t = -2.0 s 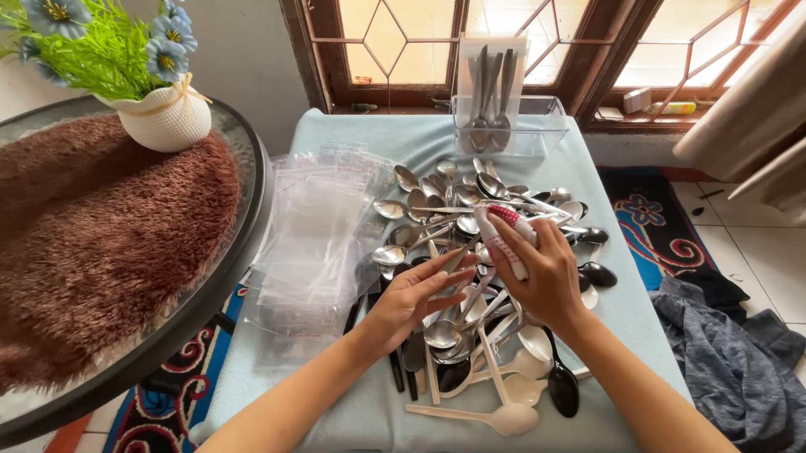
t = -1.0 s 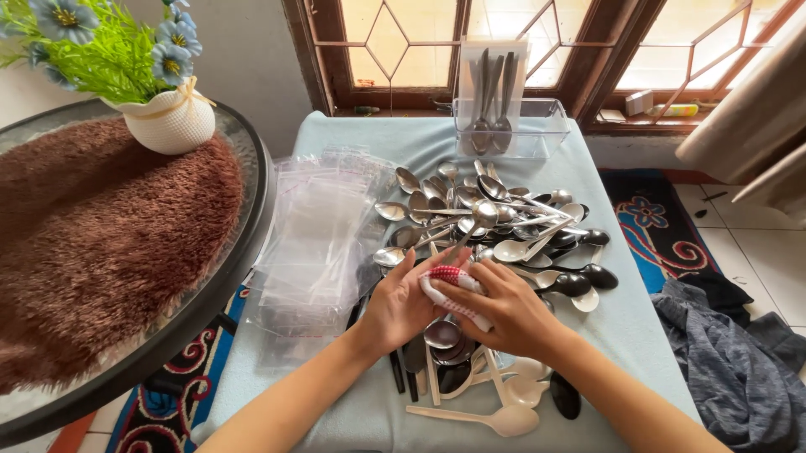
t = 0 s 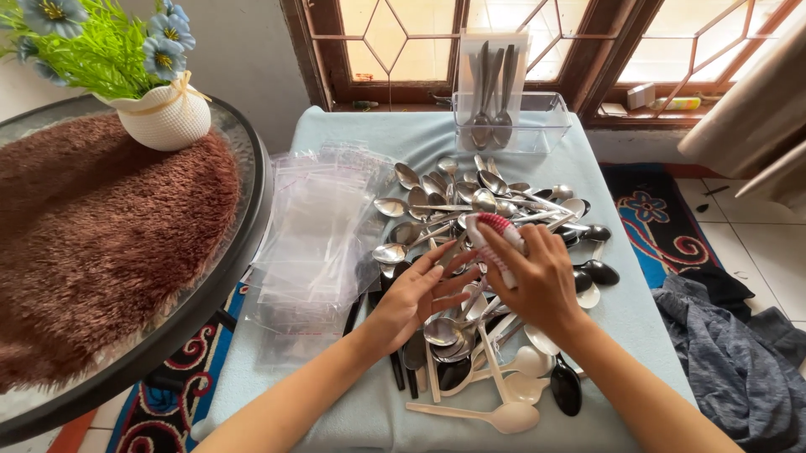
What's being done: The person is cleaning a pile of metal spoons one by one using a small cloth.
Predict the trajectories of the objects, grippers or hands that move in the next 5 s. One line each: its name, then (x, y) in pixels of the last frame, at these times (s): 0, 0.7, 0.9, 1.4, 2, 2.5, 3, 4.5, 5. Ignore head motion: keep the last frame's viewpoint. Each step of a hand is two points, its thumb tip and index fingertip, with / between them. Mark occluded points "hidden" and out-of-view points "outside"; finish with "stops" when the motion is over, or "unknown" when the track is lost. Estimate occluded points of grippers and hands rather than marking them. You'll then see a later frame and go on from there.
red and white checked cloth: (495, 239) (523, 219) (514, 231) (534, 229) (537, 234) (523, 225) (502, 236) (480, 251) (482, 251)
metal spoon: (462, 238) (474, 242) (474, 245) (488, 261) (488, 265) (468, 238) (461, 241) (455, 246) (458, 251)
left hand: (440, 268)/(458, 240) (437, 272)/(457, 248) (440, 274)/(460, 251) (448, 283)/(471, 264) (446, 280)/(469, 265) (428, 264)/(450, 246) (424, 257)/(451, 244) (464, 300)/(463, 263) (455, 292)/(460, 260)
right hand: (491, 260)/(481, 229) (518, 238)/(514, 205) (504, 248)/(501, 214) (524, 215)/(512, 201) (537, 222)/(523, 213) (519, 236)/(514, 211) (496, 255)/(491, 225) (476, 269)/(464, 242) (477, 271)/(469, 242)

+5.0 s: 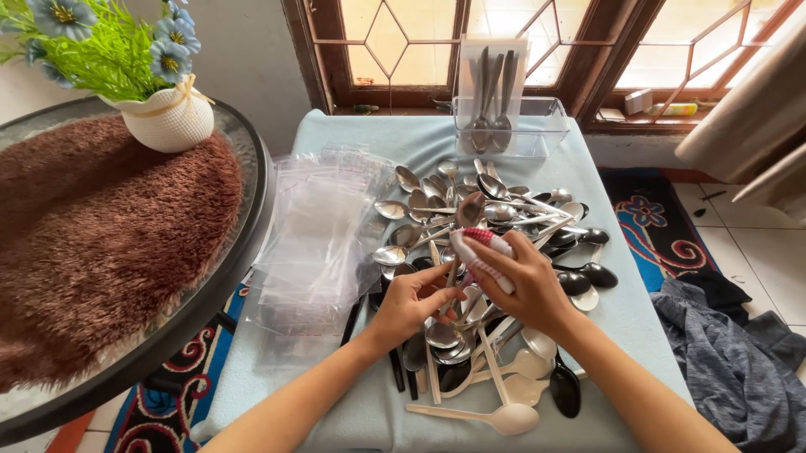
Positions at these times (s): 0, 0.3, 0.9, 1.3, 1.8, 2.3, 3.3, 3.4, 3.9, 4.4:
red and white checked cloth: (482, 252) (514, 221) (510, 225) (476, 257) (502, 233) (502, 231) (446, 287) (445, 288) (446, 290) (484, 248)
metal spoon: (458, 252) (471, 262) (476, 264) (471, 256) (467, 254) (468, 251) (449, 230) (450, 234) (452, 235) (465, 245)
left hand: (455, 293)/(460, 261) (461, 302)/(470, 271) (462, 306)/(472, 274) (455, 291)/(465, 267) (446, 276)/(461, 256) (448, 274)/(464, 254) (413, 250)/(446, 236) (410, 250)/(446, 240) (412, 249)/(449, 241) (446, 274)/(458, 250)
right hand: (477, 271)/(469, 243) (509, 239)/(502, 213) (507, 243)/(500, 216) (474, 278)/(461, 249) (497, 252)/(491, 223) (497, 252)/(489, 225) (449, 307)/(425, 287) (449, 310)/(425, 290) (449, 312)/(425, 292) (484, 266)/(471, 240)

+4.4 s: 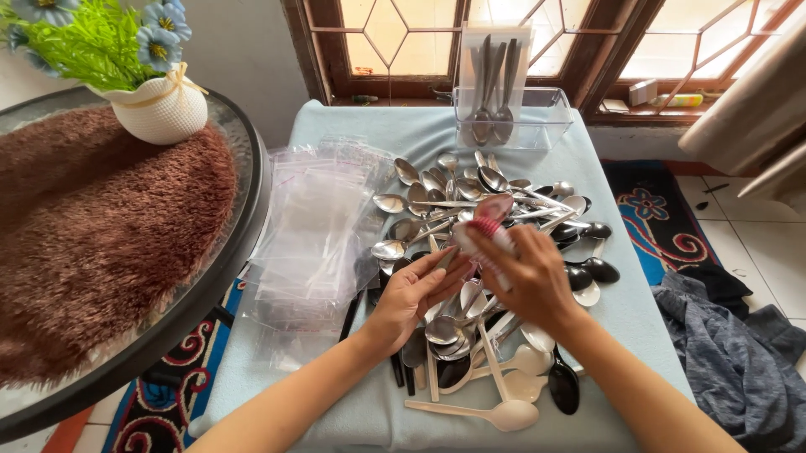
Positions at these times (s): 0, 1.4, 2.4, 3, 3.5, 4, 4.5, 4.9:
red and white checked cloth: (485, 243) (521, 213) (486, 238) (523, 215) (524, 214) (525, 215) (527, 217) (505, 227)
left hand: (445, 269)/(458, 245) (452, 280)/(463, 251) (440, 269)/(459, 249) (430, 259)/(452, 240) (442, 267)/(454, 246) (432, 257)/(453, 243) stops
right hand: (484, 261)/(471, 235) (514, 231)/(508, 202) (482, 260)/(472, 231) (517, 230)/(510, 203) (518, 226)/(515, 202) (516, 228)/(513, 201) (524, 226)/(518, 202) (497, 248)/(491, 217)

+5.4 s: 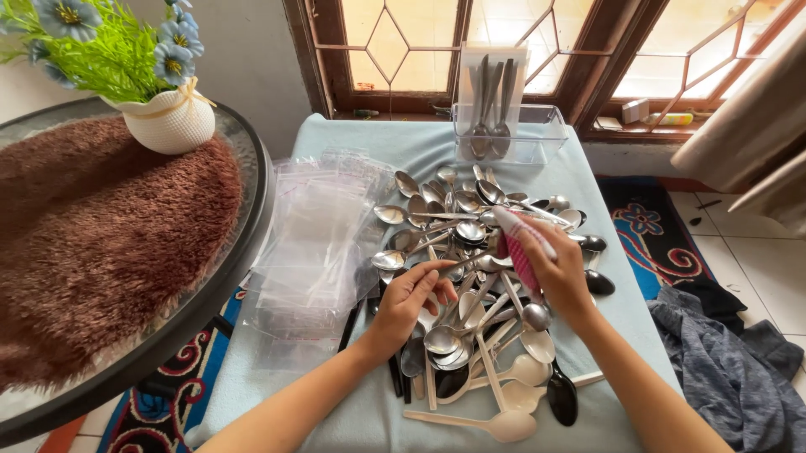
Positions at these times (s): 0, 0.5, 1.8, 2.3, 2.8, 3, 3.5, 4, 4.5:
red and white checked cloth: (520, 238) (516, 241) (502, 246) (489, 252) (488, 247) (458, 277) (457, 273) (451, 274) (461, 271)
metal spoon: (474, 258) (472, 259) (463, 251) (460, 253) (459, 257) (463, 253) (459, 247) (460, 234) (462, 244)
left hand: (434, 273)/(457, 266) (435, 275)/(458, 266) (425, 266)/(448, 256) (432, 265)/(455, 251) (438, 273)/(459, 251) (434, 271)/(463, 261) (410, 254)/(455, 252) (401, 246)/(449, 242) (410, 256)/(451, 250)
right hand: (520, 237)/(513, 218) (513, 242)/(504, 221) (498, 258)/(491, 226) (480, 270)/(475, 240) (482, 268)/(477, 237) (456, 302)/(442, 270) (457, 298)/(441, 268) (452, 301)/(434, 276) (460, 294)/(443, 265)

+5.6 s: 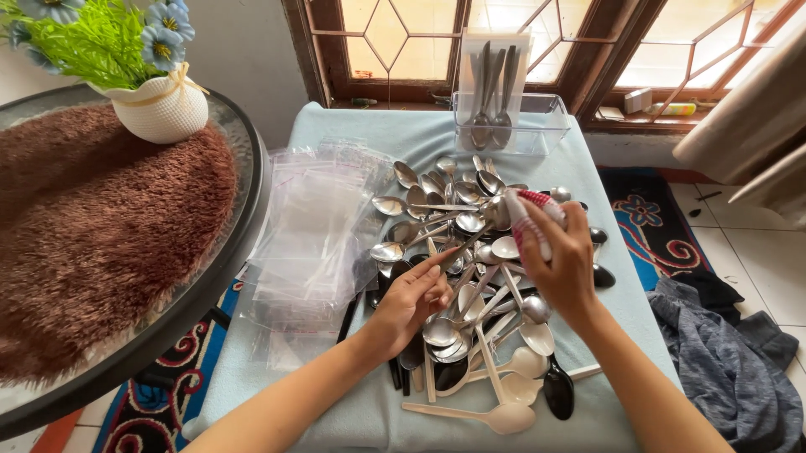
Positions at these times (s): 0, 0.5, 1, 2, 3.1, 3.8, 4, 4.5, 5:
red and white checked cloth: (531, 216) (524, 219) (539, 227) (541, 217) (513, 227) (502, 237) (515, 227) (499, 237) (498, 237)
right hand: (530, 231)/(522, 202) (526, 236)/(514, 210) (538, 222)/(530, 205) (529, 236)/(531, 195) (512, 247)/(507, 214) (495, 259)/(486, 220) (511, 246)/(501, 208) (494, 262)/(482, 224) (494, 263)/(483, 224)

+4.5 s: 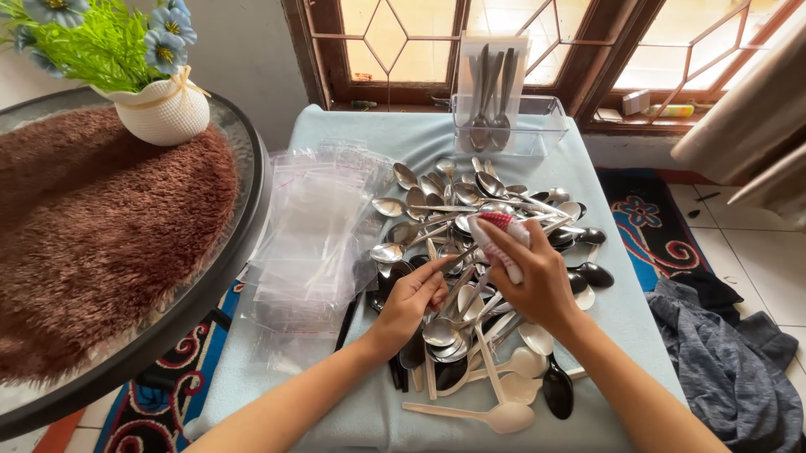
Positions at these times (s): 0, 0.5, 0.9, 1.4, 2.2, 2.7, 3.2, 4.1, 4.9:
red and white checked cloth: (499, 238) (498, 237) (540, 208) (484, 245) (496, 236) (479, 254) (483, 251) (454, 281) (475, 255)
metal spoon: (465, 253) (460, 242) (458, 242) (452, 237) (463, 249) (460, 248) (460, 241) (455, 226) (463, 242)
left hand: (437, 275)/(458, 258) (427, 266)/(447, 249) (407, 250)/(438, 247) (445, 276)/(447, 251) (451, 288)/(458, 259) (454, 297)/(459, 256) (454, 290)/(457, 249) (427, 268)/(445, 238) (448, 281)/(454, 251)
right hand: (494, 262)/(482, 225) (494, 263)/(483, 224) (527, 227)/(527, 191) (488, 267)/(470, 237) (492, 260)/(479, 224) (479, 278)/(463, 242) (482, 273)/(464, 237) (461, 304)/(432, 278) (481, 279)/(460, 249)

